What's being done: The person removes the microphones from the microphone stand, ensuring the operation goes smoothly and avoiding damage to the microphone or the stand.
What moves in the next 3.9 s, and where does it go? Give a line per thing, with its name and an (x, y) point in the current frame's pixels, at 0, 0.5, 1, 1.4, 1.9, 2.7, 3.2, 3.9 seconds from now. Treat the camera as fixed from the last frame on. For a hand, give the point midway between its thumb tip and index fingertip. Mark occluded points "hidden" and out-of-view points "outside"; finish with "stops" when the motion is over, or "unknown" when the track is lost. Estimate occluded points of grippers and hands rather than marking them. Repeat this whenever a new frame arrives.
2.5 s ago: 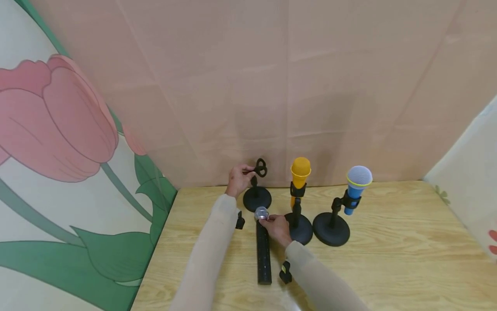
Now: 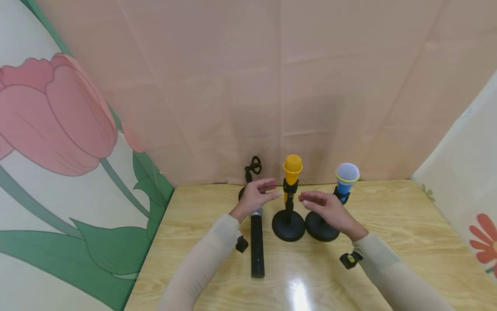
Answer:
left hand: (288, 186) (297, 188) (297, 188) (297, 188) (298, 189) (300, 190) (299, 188) (296, 189)
right hand: (311, 199) (310, 188) (310, 184) (309, 182) (308, 182) (309, 185) (309, 182) (305, 181)

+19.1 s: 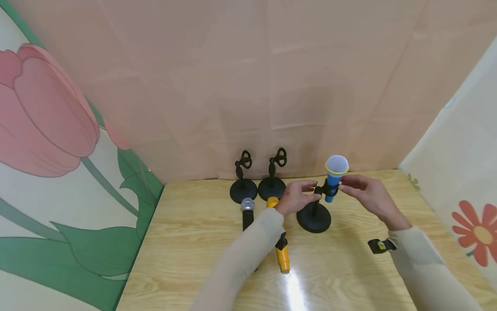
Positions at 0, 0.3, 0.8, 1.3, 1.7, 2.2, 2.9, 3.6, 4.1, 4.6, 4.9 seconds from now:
right hand: (350, 182) (346, 181) (342, 180) (338, 182) (337, 182) (337, 181) (338, 179) (338, 178) (339, 176) stops

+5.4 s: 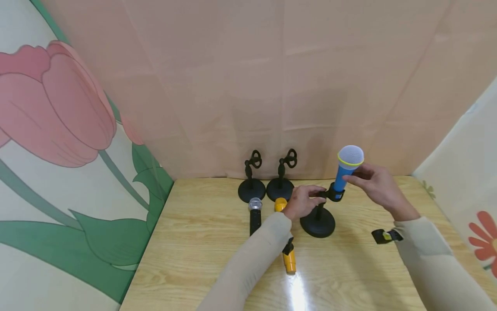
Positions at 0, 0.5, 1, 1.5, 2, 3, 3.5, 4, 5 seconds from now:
blue toy microphone with white head: (345, 171) (345, 169) (349, 166) (354, 162) (355, 167) (350, 188) (347, 204) (343, 214) (343, 223)
black round-base microphone stand: (320, 206) (321, 207) (320, 207) (320, 207) (319, 204) (317, 197) (315, 191) (314, 189) (313, 185)
left hand: (336, 195) (335, 195) (335, 195) (336, 195) (335, 193) (332, 184) (330, 179) (327, 176) (327, 173)
right hand: (354, 173) (355, 171) (358, 167) (363, 164) (364, 170) (358, 190) (356, 203) (352, 211) (353, 220)

